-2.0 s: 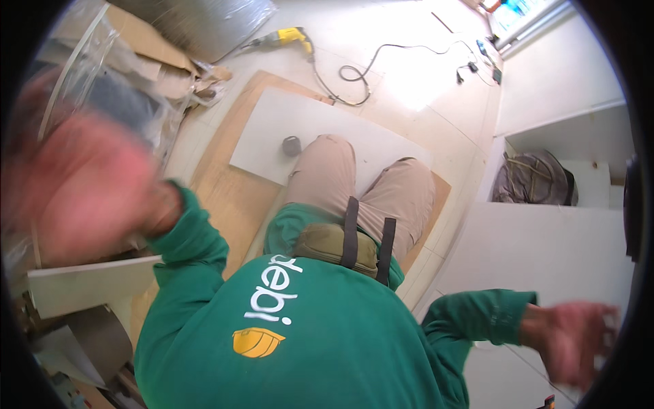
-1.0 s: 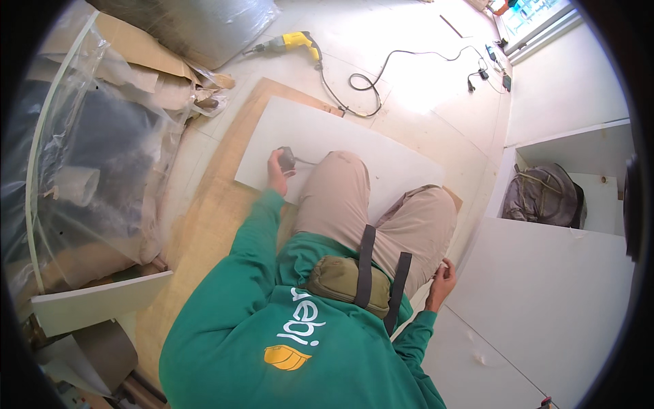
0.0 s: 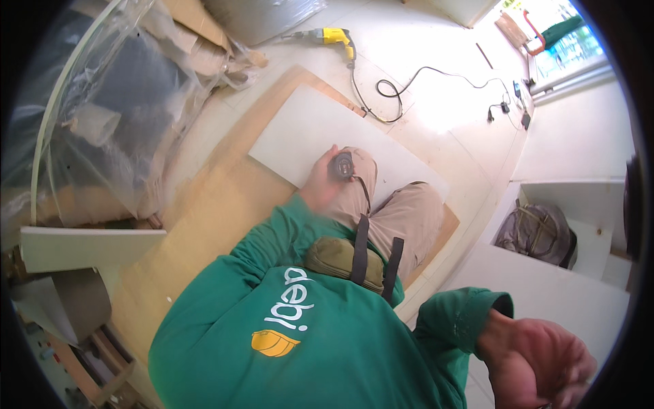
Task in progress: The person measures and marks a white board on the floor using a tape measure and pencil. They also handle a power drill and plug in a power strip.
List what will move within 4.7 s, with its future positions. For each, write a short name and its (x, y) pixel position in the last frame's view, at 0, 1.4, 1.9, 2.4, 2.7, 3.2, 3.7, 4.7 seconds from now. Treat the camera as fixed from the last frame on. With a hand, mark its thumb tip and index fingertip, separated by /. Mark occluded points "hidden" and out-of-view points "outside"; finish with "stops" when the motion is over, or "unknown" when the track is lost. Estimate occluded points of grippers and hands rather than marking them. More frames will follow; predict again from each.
dark tape measure: (341, 166) (300, 123) (300, 123) (297, 135) (278, 167) hidden hidden hidden
yellow pencil: hidden (343, 85) (380, 103) (457, 194) (437, 135) (405, 155) (421, 141) (370, 125)
white rectangular board: (88, 248) (88, 248) (88, 248) (88, 248) (88, 248) (88, 248) (87, 230) (80, 254)
left hand: (334, 147)/(349, 154) (308, 119)/(293, 112) (307, 121)/(293, 114) (305, 144)/(295, 130) (275, 154)/(281, 156) (55, 219)/(56, 218) (27, 227)/(17, 216) (30, 245)/(21, 235)

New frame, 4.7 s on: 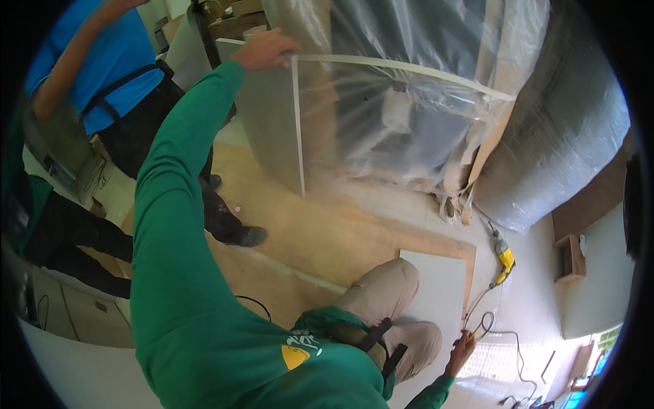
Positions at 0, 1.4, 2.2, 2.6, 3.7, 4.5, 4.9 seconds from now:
dark tape measure: hidden hidden (341, 265) (389, 258) (375, 292) hidden hidden
yellow pencil: (465, 327) (487, 344) (511, 361) (501, 395) outside outside outside
white rectangular board: (269, 118) (435, 291) (434, 310) (461, 304) (416, 331) stops
left hand: (286, 63)/(294, 51) (552, 259)/(544, 243) (354, 249)/(353, 256) (402, 247)/(400, 250) (390, 294)/(385, 293) (414, 249)/(412, 243) (413, 257)/(415, 250)
right hand: (468, 331)/(461, 333) (499, 316)/(494, 295) (491, 350)/(494, 348) (492, 384)/(498, 379) outside outside outside

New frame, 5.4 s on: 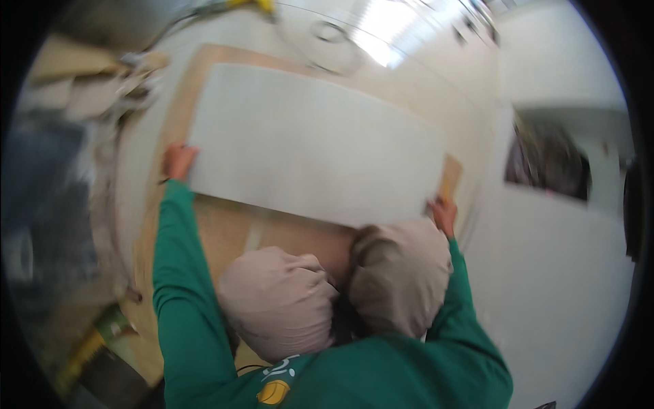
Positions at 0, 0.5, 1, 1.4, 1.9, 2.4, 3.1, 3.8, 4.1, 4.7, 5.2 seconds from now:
dark tape measure: hidden (298, 182) (352, 207) (265, 194) (270, 199) (281, 203) (279, 204) stops
yellow pencil: (447, 191) (390, 195) (381, 198) (443, 232) (441, 229) (444, 234) (434, 234) (431, 230) stops
white rectangular board: (317, 143) (349, 170) stops
left hand: (196, 152)/(190, 151) (320, 160)/(320, 163) (362, 215)/(357, 198) (275, 201)/(268, 196) (280, 204)/(271, 201) (295, 208)/(283, 204) (290, 208)/(277, 207) (287, 211)/(274, 207) (287, 208)/(275, 204) (285, 213)/(274, 209) (285, 212)/(272, 209)
right hand: (429, 202)/(436, 206) (382, 202)/(374, 206) (362, 213)/(358, 210) (424, 232)/(423, 232) (422, 231)/(423, 232) (431, 236)/(431, 235) (427, 222)/(417, 228) (414, 228)/(413, 226) stops

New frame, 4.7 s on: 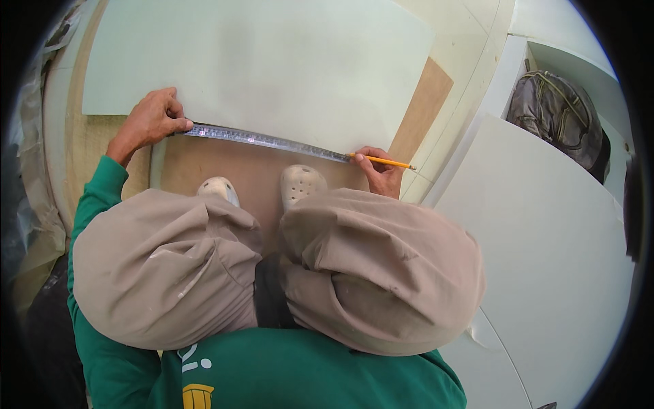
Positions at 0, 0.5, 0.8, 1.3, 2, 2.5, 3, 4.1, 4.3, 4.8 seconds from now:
dark tape measure: (174, 121) (173, 118) (171, 120) (171, 121) (196, 148) (208, 105) (210, 105) (220, 127) (212, 120) (221, 108)
yellow pencil: (382, 161) (381, 159) (380, 159) (381, 157) outside (149, 44) (129, 83) (137, 89) (142, 88) (143, 81)
left hand: (186, 126)/(173, 123) (185, 126)/(171, 123) (184, 127)/(170, 125) (185, 125)/(170, 121) (186, 129)/(194, 132) (183, 100)/(189, 99) (184, 97)/(194, 96) (198, 107)/(205, 101) (193, 105)/(200, 100) (195, 100)/(203, 96)
right hand: (360, 154)/(358, 153) (357, 155)/(357, 154) (357, 154)/(356, 153) (358, 151)/(357, 148) outside (129, 69)/(141, 65) (108, 102)/(117, 100) (125, 95)/(126, 89) (138, 93)/(131, 89) (137, 92)/(132, 84)

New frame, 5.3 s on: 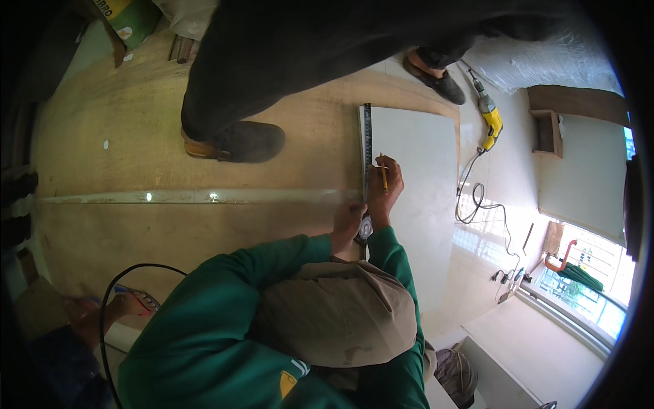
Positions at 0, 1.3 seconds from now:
right hand: (374, 168)/(379, 161) (376, 152)/(377, 150)

